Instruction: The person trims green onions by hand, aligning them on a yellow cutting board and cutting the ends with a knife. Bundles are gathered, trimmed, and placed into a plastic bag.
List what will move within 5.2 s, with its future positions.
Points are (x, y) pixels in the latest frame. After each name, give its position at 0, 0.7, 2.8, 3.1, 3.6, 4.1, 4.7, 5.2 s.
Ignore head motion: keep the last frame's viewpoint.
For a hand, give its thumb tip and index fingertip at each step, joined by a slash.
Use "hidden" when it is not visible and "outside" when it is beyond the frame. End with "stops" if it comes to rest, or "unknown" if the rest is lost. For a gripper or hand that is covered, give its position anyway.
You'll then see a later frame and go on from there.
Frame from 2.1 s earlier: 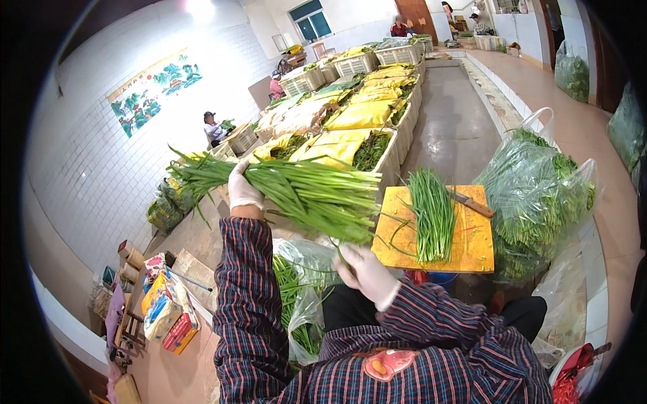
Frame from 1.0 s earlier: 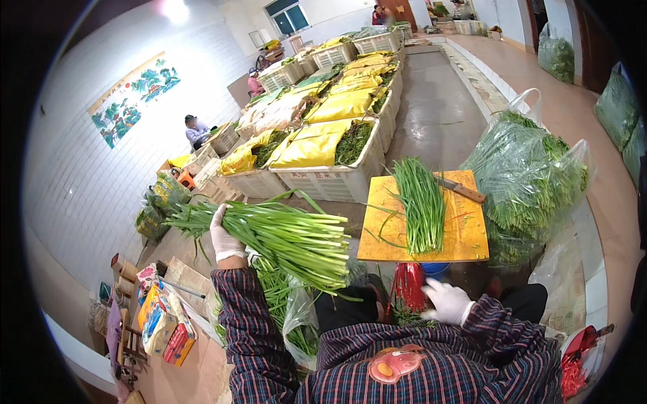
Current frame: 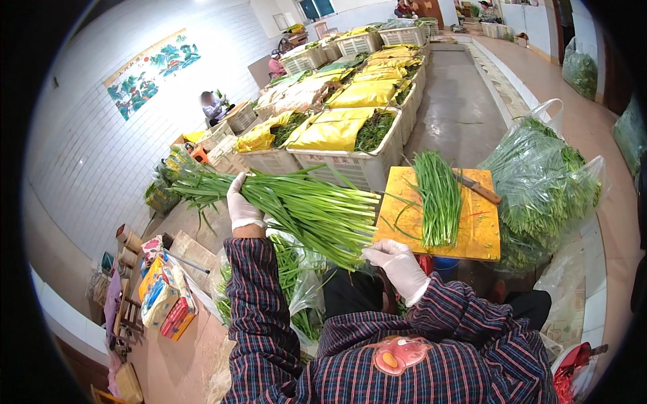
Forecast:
large bunch of green onions: (286, 205) (282, 198) (294, 198) (289, 206) (303, 215) (304, 219) (296, 220) (287, 218)
left hand: (240, 174)/(246, 173) (233, 169)/(239, 168) (244, 168)/(249, 161) (242, 177)/(252, 173) (256, 174)/(270, 170) (256, 178)/(272, 173) (253, 178)/(265, 164) (230, 182)/(240, 161)
right hand: (365, 254)/(364, 253) (342, 251)/(339, 237) (350, 260)/(340, 261) (427, 325)/(433, 316) (355, 249)/(360, 197) (412, 313)/(415, 309) (366, 258)/(367, 250) (380, 297)/(374, 261)

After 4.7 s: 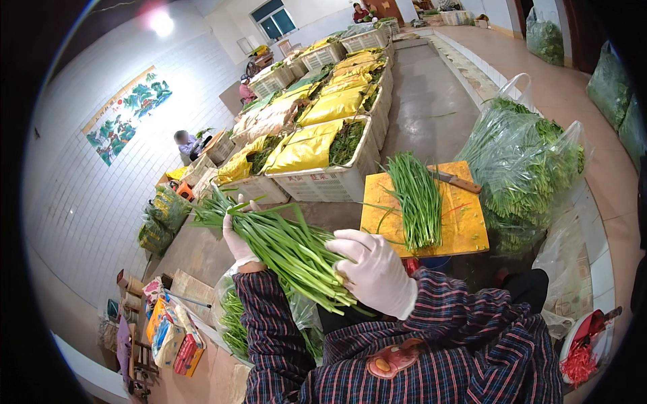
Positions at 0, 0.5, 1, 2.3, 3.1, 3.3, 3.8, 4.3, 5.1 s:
large bunch of green onions: (278, 245) (267, 246) (262, 251) (248, 232) (308, 149) (398, 113) (455, 146) (457, 131) (352, 155)
left hand: (230, 212)/(239, 197) (208, 221)/(214, 199) (203, 227)/(205, 217) (228, 214)/(231, 201) (344, 153)/(342, 155) (433, 123)/(420, 107) (474, 156)/(466, 146) (456, 85)/(459, 81) (369, 159)/(359, 148)
right hand: (341, 276)/(341, 268) (363, 311)/(348, 278) (394, 317)/(395, 301) (347, 267)/(355, 267) (394, 231)/(400, 164) (420, 192)/(425, 134) (453, 196)/(461, 168) (454, 140)/(445, 135) (354, 189)/(357, 162)

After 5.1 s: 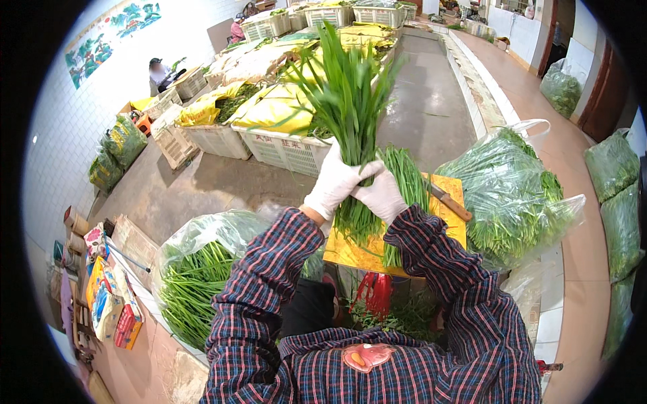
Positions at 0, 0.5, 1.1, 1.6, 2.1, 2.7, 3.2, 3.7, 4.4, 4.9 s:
large bunch of green onions: (356, 146) (353, 113) (342, 157) (317, 151) (284, 146) (292, 140) (294, 152) (309, 154) (331, 205) (401, 190)
left hand: (380, 162)/(368, 141) (371, 118)/(365, 106) (297, 81)/(304, 82) (266, 65)/(275, 65) (239, 73)/(246, 71) (239, 60)/(247, 58) (242, 79)/(251, 77) (254, 86)/(264, 81) (340, 151)/(348, 157) (410, 149)/(411, 155)
right hand: (345, 188)/(355, 154) (346, 155)/(360, 115) (413, 246)/(396, 242) (372, 271)/(354, 252) (376, 313)/(378, 307) (366, 244)/(355, 232) (358, 272)/(352, 261) (383, 268)/(378, 247) (418, 271)/(419, 242) (412, 215)/(414, 209)

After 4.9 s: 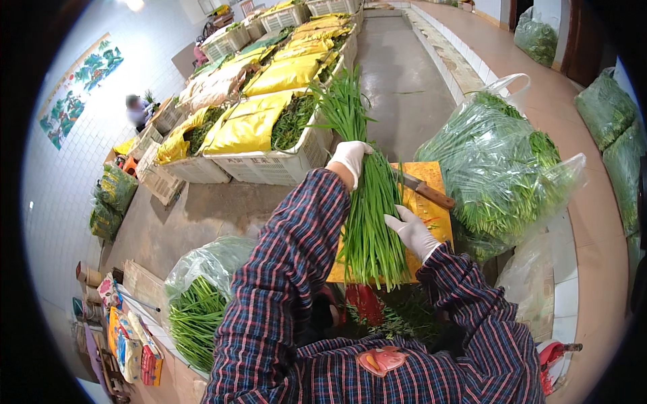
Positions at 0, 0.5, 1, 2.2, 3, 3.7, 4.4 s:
large bunch of green onions: (369, 192) (368, 204) (369, 205) (368, 207) (369, 211) (362, 201) (367, 206)
left hand: (371, 145)/(374, 151) (340, 155)/(329, 149) (333, 239)/(325, 237) (393, 221)/(402, 214) (359, 204)/(353, 184) (363, 230)/(355, 231) (381, 245)/(348, 233)
right hand: (383, 218)/(389, 208) (395, 219)/(399, 211) (414, 215)/(416, 212) (380, 273)/(382, 273) (400, 275)/(407, 268) (352, 257)/(374, 249) (394, 251)/(398, 247)

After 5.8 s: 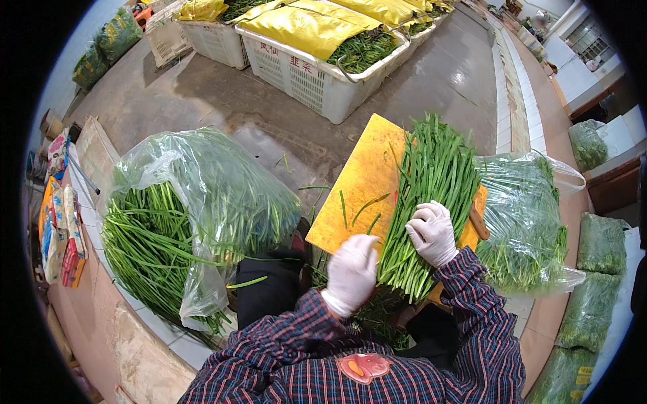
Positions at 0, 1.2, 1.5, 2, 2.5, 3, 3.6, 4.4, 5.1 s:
left hand: (379, 256)/(377, 240) (390, 198)/(394, 193) (388, 199)/(388, 197) (390, 206)/(394, 195) (393, 214)/(402, 203) (398, 218)/(407, 201) (397, 223)/(401, 209) (347, 228)/(346, 207) (145, 241)/(114, 249)
right hand: (409, 228)/(413, 228) (400, 235)/(406, 234) (398, 233)/(404, 231) (401, 232)/(402, 226) (405, 234)/(406, 231) (410, 236)/(411, 234) (412, 236)/(412, 232) (397, 225)/(404, 220) (150, 257)/(148, 233)

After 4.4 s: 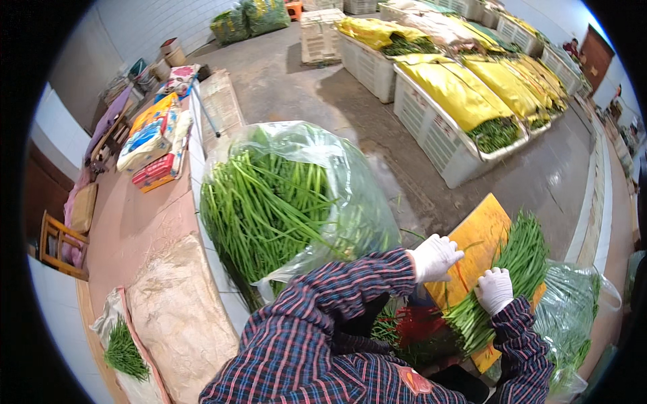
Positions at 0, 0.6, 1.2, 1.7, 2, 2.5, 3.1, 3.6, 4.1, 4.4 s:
loose bunch of green onions: hidden (253, 207) (249, 199) (230, 200) (228, 194) (231, 194) (269, 266) (267, 259) (253, 244) (359, 233)
left hand: (447, 272)/(454, 256) (258, 200)/(219, 188) (257, 181)/(240, 178) (240, 193)/(230, 185) (263, 207)/(242, 184) (248, 267)/(298, 235) (266, 242)/(286, 233) (267, 247)/(292, 230) (270, 223)/(286, 205) (386, 210)/(402, 183)
right hand: (477, 287)/(484, 285) (276, 216)/(282, 196) (252, 211)/(268, 187) (237, 194)/(252, 159) (220, 200)/(238, 167) (297, 129)/(304, 114) (368, 344)/(350, 310) (302, 272)/(312, 270) (333, 302)/(340, 294) (404, 328)/(405, 326)

